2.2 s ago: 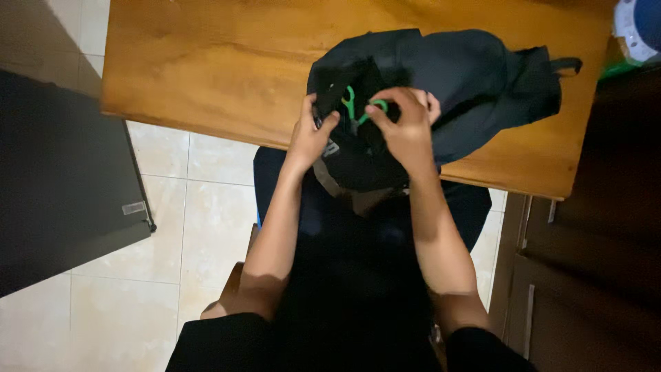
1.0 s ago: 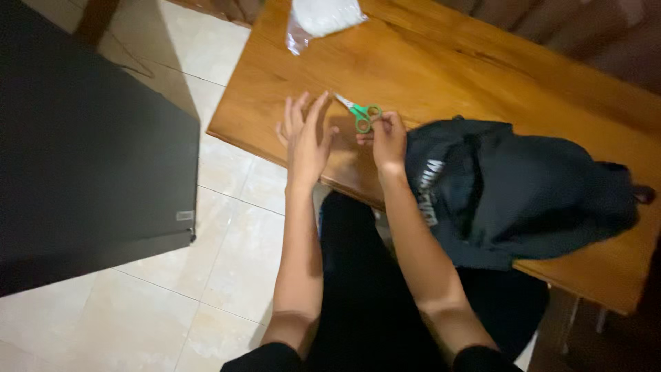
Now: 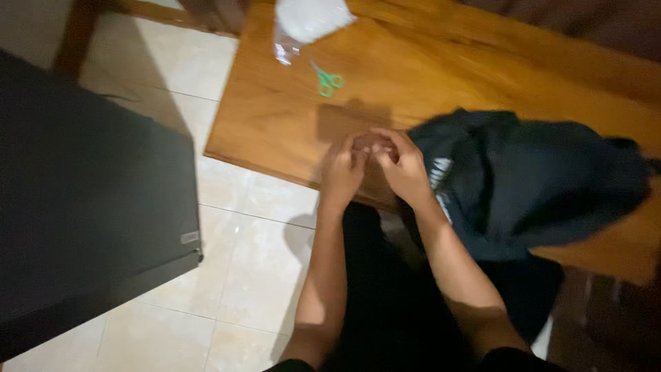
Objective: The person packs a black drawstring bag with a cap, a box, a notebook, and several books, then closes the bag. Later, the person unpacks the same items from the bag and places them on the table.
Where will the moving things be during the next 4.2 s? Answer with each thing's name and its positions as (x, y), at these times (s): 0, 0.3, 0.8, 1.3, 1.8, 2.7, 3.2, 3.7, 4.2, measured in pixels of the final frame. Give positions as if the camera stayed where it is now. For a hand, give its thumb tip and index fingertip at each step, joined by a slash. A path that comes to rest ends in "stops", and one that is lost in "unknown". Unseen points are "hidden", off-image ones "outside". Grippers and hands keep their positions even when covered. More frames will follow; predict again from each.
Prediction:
black backpack with white lettering: (522, 181) (522, 181) (514, 175) (512, 175) (508, 177) (508, 185) stops
blue comb: hidden hidden hidden hidden (440, 189) (423, 160) (310, 123) (294, 93) (305, 102)
left hand: (367, 150)/(360, 135) (447, 187)/(416, 169) (417, 186)/(399, 171) (414, 182)/(420, 174) (430, 187)/(422, 161) (426, 184)/(421, 183) (305, 139)/(294, 132) (309, 141)/(299, 127) (435, 179)/(415, 166)
right hand: (380, 150)/(376, 133) (501, 187)/(499, 175) (478, 219)/(474, 195) (436, 201)/(447, 187) (441, 202)/(452, 204) (441, 173)/(448, 166) (331, 150)/(333, 140) (315, 133)/(318, 112) (465, 181)/(458, 173)

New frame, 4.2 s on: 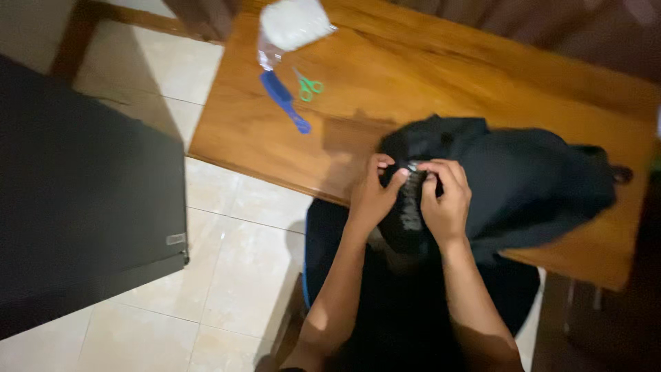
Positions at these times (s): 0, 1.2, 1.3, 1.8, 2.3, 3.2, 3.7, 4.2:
black backpack with white lettering: (491, 186) (480, 175) (481, 176) (486, 177) (493, 184) (486, 185) stops
thin-framed eyeglasses: hidden hidden hidden (411, 184) (447, 192) (485, 179) (341, 174) (284, 142)
left hand: (406, 172)/(388, 161) (390, 183)/(389, 176) (389, 183)/(388, 174) (400, 181)/(386, 156) (426, 187)/(424, 168) (433, 182)/(433, 159) (337, 157)/(326, 137) (272, 134)/(269, 124)
right hand: (431, 173)/(424, 166) (410, 198)/(411, 189) (403, 192)/(411, 185) (415, 191)/(424, 191) (462, 186)/(468, 184) (510, 186)/(511, 179) (367, 203)/(357, 187) (300, 161)/(299, 155)

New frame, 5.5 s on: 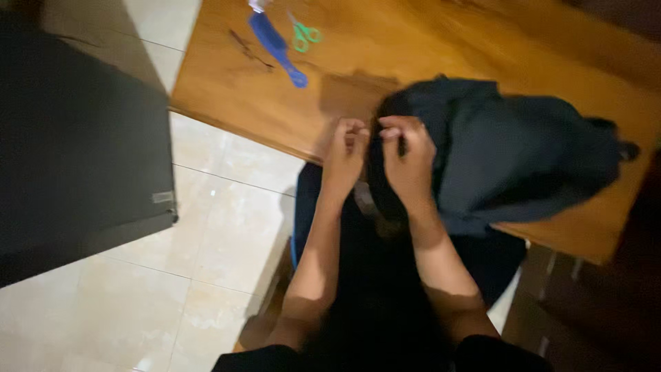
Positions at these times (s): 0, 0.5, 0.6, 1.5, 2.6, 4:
black backpack with white lettering: (491, 153) (491, 145) (496, 148) (502, 151) (509, 159) (462, 143)
black pen: hidden hidden hidden hidden (435, 159) (251, 90)
left hand: (365, 131)/(360, 123) (416, 163)/(388, 140) (411, 156)/(385, 133) (402, 149)/(408, 145) (416, 145)/(410, 124) (241, 79)/(237, 77)
right hand: (391, 130)/(387, 121) (444, 182)/(446, 167) (444, 185)/(444, 169) (434, 179)/(437, 166) (434, 181)/(444, 178) (269, 83)/(260, 61)

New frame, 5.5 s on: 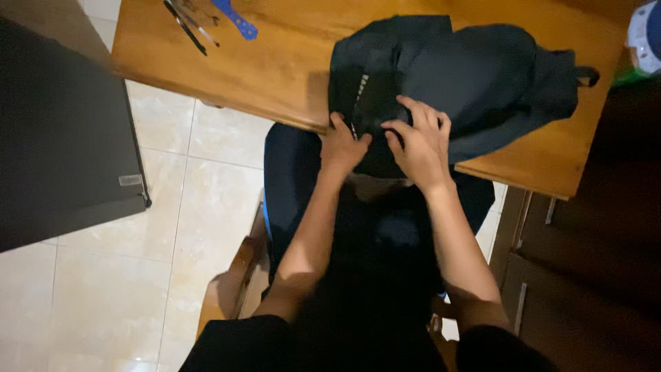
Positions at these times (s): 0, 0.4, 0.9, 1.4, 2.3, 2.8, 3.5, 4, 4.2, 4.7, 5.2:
bunch of keys: hidden hidden hidden hidden (339, 95) (215, 55) (173, 44) (174, 36) stops
left hand: (369, 137)/(339, 117) (368, 151)/(330, 118) (358, 141)/(337, 111) (348, 131)/(341, 99) (325, 91)/(326, 89) (181, 50)/(180, 46) (138, 34)/(137, 32) (137, 17)/(128, 5) (160, 16)/outside (353, 88)/(348, 69) (365, 113)/(366, 85)
right hand: (390, 139)/(385, 129) (382, 151)/(374, 144) (381, 144)/(369, 135) (366, 137)/(378, 133) (339, 67)/(346, 57) (221, 56)/(224, 47) (168, 45)/(170, 42) (177, 60)/(170, 46) (195, 58)/(191, 42) (382, 94)/(370, 81) (393, 161)/(392, 132)

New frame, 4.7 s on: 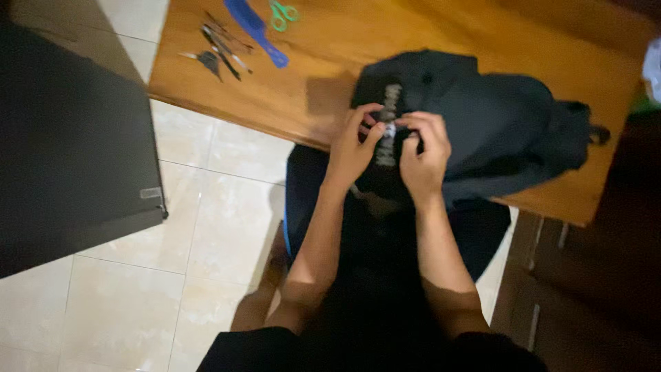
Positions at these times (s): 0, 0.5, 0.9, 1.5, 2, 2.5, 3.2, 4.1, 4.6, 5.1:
black backpack with white lettering: (465, 126) (464, 125) (463, 128) (461, 129) (460, 126) (461, 127) (459, 128) (456, 136) (458, 139) (452, 144)
left hand: (383, 126)/(379, 107) (391, 148)/(394, 123) (400, 158)/(394, 144) (424, 185)/(420, 170) (436, 187)/(420, 169) (448, 173)/(430, 168) (436, 187)/(423, 183) (433, 156)/(422, 159) (440, 134)/(428, 135) (447, 143)/(447, 136)
right hand: (413, 135)/(402, 123) (417, 195)/(418, 168) (422, 181)/(421, 173) (440, 169)/(448, 163) (433, 179)/(442, 174) (442, 146)/(446, 146) (445, 131)/(450, 131) (455, 92)/(462, 92) (449, 79)/(456, 82) (526, 138)/(528, 143)

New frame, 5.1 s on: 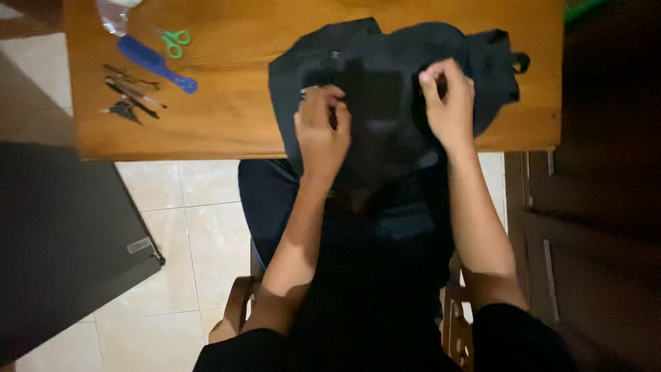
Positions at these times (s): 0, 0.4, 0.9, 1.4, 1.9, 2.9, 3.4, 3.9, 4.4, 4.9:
black backpack with white lettering: (387, 101) (406, 97) (384, 87) (381, 86) (373, 84) (380, 82) stops
left hand: (341, 103)/(339, 96) (434, 160)/(431, 143) (358, 78)/(354, 78) (354, 83)/(351, 82) (357, 87)/(354, 81) (392, 126)/(388, 123) (388, 120)/(384, 120) (397, 136)/(388, 121) (382, 122)/(381, 120) (378, 124)/(375, 125)
right hand: (425, 72)/(430, 77) (486, 151)/(489, 139) (400, 135)/(395, 113) (363, 132)/(381, 124) (364, 126)/(371, 125) (412, 116)/(407, 122) (397, 132)/(404, 127) (403, 123)/(406, 125) (403, 127)/(409, 119) (398, 130)/(406, 126)

